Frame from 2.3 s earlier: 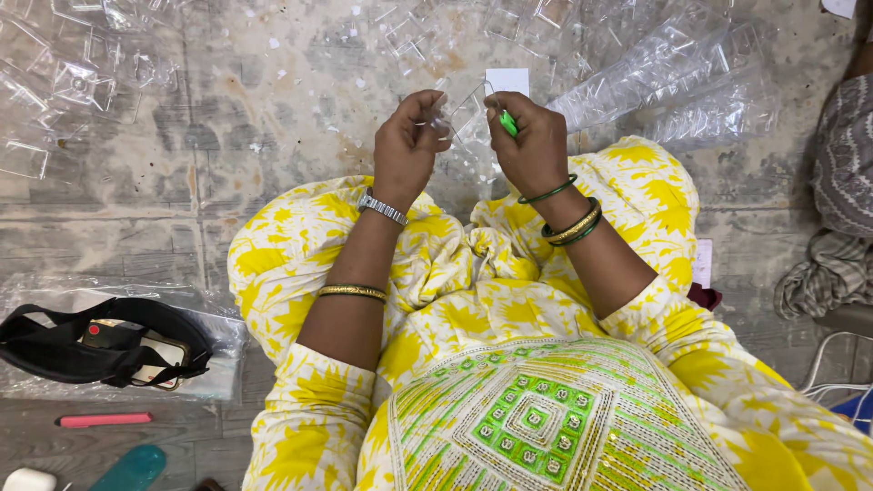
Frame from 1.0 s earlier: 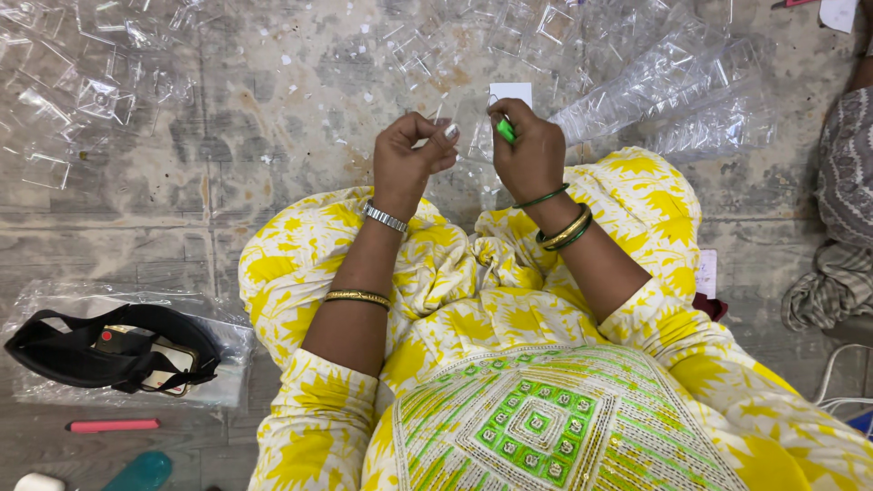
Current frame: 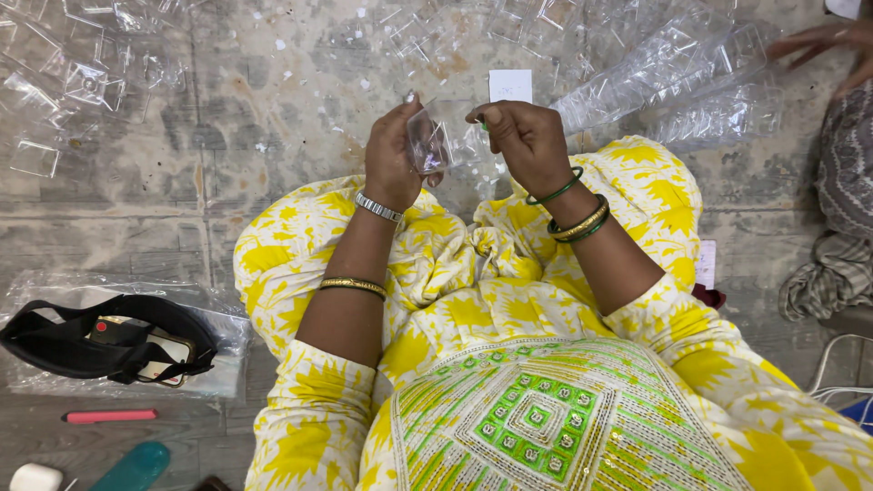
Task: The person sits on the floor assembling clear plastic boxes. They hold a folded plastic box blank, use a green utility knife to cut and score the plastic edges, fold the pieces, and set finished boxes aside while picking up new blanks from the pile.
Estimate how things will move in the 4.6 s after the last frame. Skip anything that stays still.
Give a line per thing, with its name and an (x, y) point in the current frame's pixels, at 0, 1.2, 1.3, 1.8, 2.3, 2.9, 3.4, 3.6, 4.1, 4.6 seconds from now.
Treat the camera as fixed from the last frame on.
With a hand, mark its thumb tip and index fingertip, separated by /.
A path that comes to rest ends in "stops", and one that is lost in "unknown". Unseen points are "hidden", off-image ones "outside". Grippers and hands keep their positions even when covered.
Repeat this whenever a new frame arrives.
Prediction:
green utility knife: (491, 130) (458, 163) (462, 166) (506, 145) (536, 118) (495, 145) (502, 140) (504, 142) (491, 132) (528, 116)
clear plastic box: (442, 140) (423, 135) (423, 134) (444, 139) (451, 117) (450, 113) (451, 114) (450, 114) (434, 106) (460, 106)
left hand: (405, 97)/(423, 126) (367, 97)/(388, 124) (366, 96)/(388, 123) (377, 90)/(413, 98) (419, 96)/(443, 86) (430, 98)/(445, 87) (428, 98)/(439, 96) (433, 100)/(439, 103) (407, 89)/(425, 83) (455, 137)/(429, 66)
right hand: (488, 111)/(473, 121) (457, 144)/(450, 177) (463, 137)/(454, 179) (474, 126)/(471, 133) (501, 97)/(503, 98) (462, 143)/(482, 86) (468, 145)/(483, 91) (473, 125)/(483, 91) (471, 133)/(478, 121) (488, 116)/(498, 90)

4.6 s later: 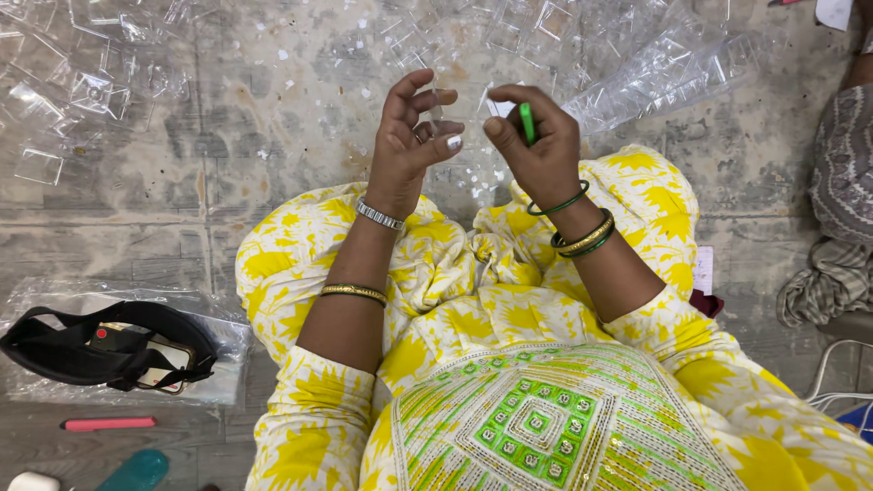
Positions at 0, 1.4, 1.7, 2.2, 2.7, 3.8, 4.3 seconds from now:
green utility knife: (527, 124) (469, 173) (499, 159) (474, 164) (606, 126) (453, 105) (495, 105)
clear plastic box: (460, 115) (437, 137) (451, 132) (456, 141) (575, 120) hidden hidden
clear plastic box: hidden hidden hidden hidden hidden (405, 58) (447, 120)
left hand: (454, 145)/(429, 76) (389, 108)/(409, 126) (406, 105)/(424, 122) (431, 127)/(437, 138) (415, 120)/(421, 136) (401, 115)/(379, 104) (405, 109)/(394, 103)
right hand: (487, 125)/(497, 100) (470, 161)/(468, 178) (464, 157)/(473, 139) (468, 160)/(472, 154) (596, 114)/(599, 105) (430, 105)/(405, 70) (458, 112)/(463, 104)

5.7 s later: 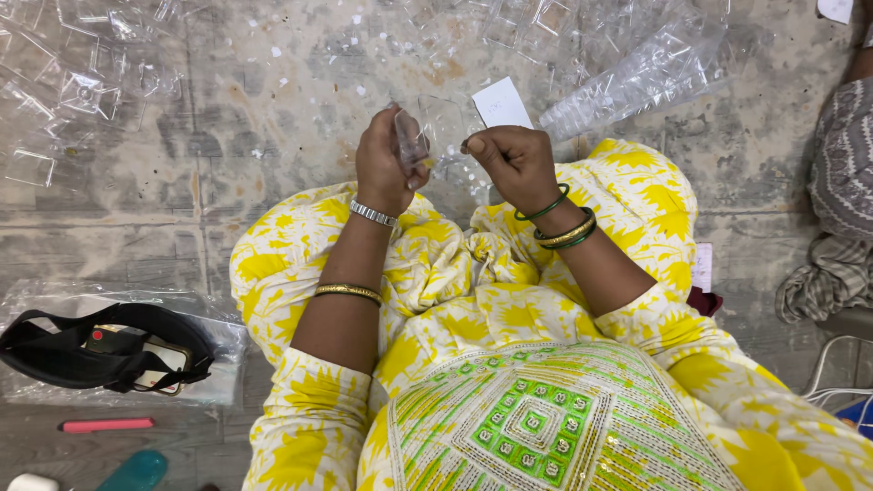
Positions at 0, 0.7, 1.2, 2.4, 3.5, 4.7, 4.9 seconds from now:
green utility knife: hidden (451, 164) (504, 135) (464, 150) (658, 133) (626, 167) (586, 178)
clear plastic box: (431, 134) (419, 137) (451, 152) (425, 141) (633, 113) (579, 112) (554, 110)
left hand: (389, 104)/(406, 133) (362, 109)/(388, 127) (407, 96)/(433, 120) (388, 111)/(392, 128) (409, 119)/(408, 117) (425, 123)/(422, 125) (417, 118)/(415, 124)
right hand: (470, 142)/(472, 149) (458, 148)/(446, 181) (472, 120)/(475, 128) (465, 138)/(459, 161) (641, 101)/(650, 110) (633, 121)/(622, 124) (600, 123)/(589, 135)

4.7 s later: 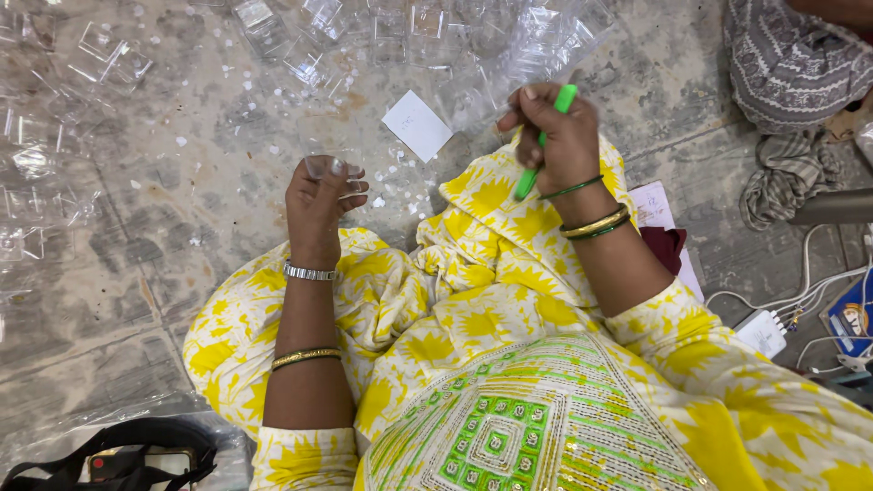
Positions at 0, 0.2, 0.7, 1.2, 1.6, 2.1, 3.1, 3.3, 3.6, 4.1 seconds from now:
green utility knife: (544, 140) (513, 161) (474, 159) (473, 174) (545, 90) (477, 136) (405, 170) stops
clear plastic box: (477, 106) (455, 112) (403, 176) (415, 179) (505, 90) (476, 111) hidden hidden hidden hidden
long stack of clear plastic boxes: (529, 63) (529, 63) (529, 63) (529, 63) (529, 63) (529, 63) (529, 63) (529, 63) (515, 70) (502, 68)
left hand: (337, 164)/(339, 165) (328, 162)/(332, 166) (394, 192)/(379, 189) (387, 200)/(380, 164) (357, 170)/(352, 152) (354, 170)/(350, 164) (351, 171)/(345, 166) (353, 171)/(346, 166) (349, 170)/(341, 165) (348, 171)/(338, 167)
right hand: (530, 98)/(521, 104) (502, 109)/(496, 124) (436, 163)/(434, 163) (424, 199)/(435, 158) (507, 103)/(537, 76) (465, 139)/(483, 97) (472, 121)/(529, 73) (474, 114)/(576, 45) (455, 101)/(540, 43) (438, 101)/(510, 52)

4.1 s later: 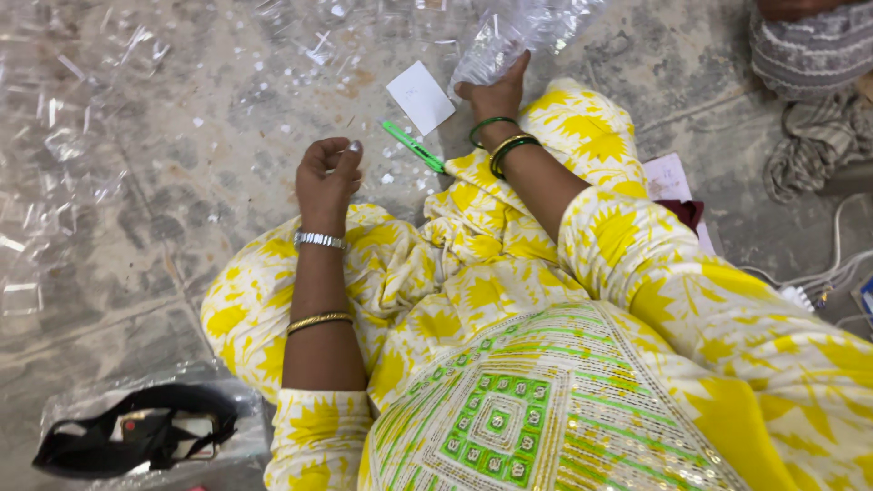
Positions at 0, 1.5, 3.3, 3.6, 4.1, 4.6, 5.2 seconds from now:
green utility knife: (413, 146) (413, 146) (413, 146) (413, 146) (413, 146) (405, 129) (373, 74)
long stack of clear plastic boxes: (507, 38) (712, 62) hidden (725, 47) stops
white paper card: (420, 97) (128, 160) (288, 199) stops
left hand: (356, 147)/(347, 145) (235, 177)/(210, 171) outside (294, 95)/(261, 47) (303, 132)/(300, 126) (310, 129)/(309, 132) (330, 121)/(330, 127)
right hand: (444, 74)/(517, 22) (679, 82)/(686, 83) (624, 122)/(625, 125) (595, 113)/(597, 102) (560, 98)/(576, 108) (416, 137)/(404, 116) (354, 90)/(365, 91)

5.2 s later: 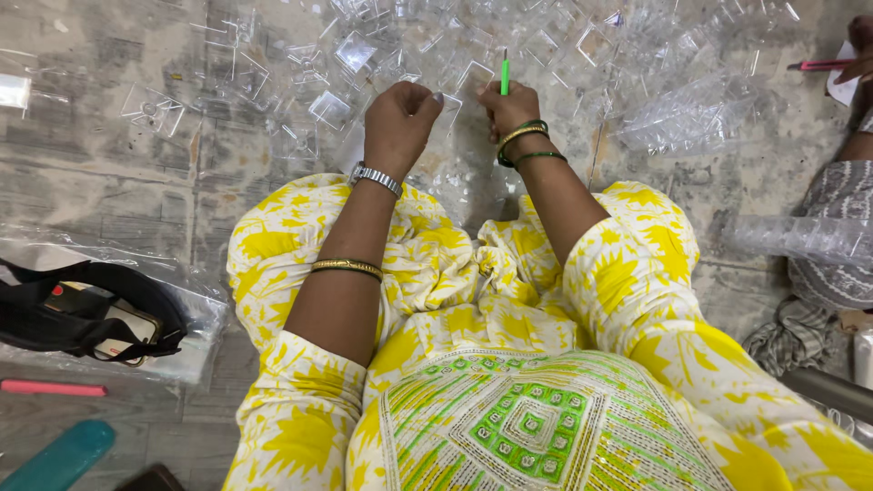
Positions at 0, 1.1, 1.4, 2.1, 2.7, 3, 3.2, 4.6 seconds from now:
green utility knife: (505, 82) (518, 148) (514, 129) (520, 150) (521, 139) (507, 151) (504, 139) (496, 209)
clear plastic box: (473, 85) (456, 140) (457, 147) (460, 153) (461, 144) (455, 129) (457, 119) (443, 96)
left hand: (437, 98)/(429, 102) (444, 89)/(452, 138) (452, 98)/(455, 143) (462, 108)/(453, 154) (454, 103)/(468, 129) (435, 84)/(446, 108) (434, 87)/(447, 94) (423, 74)/(422, 74)
right hand: (470, 82)/(478, 88) (509, 144)/(512, 133) (508, 127)/(513, 116) (514, 143)/(521, 139) (512, 134)/(519, 127) (498, 146)/(503, 142) (499, 135)/(500, 132) (499, 152)/(490, 154)

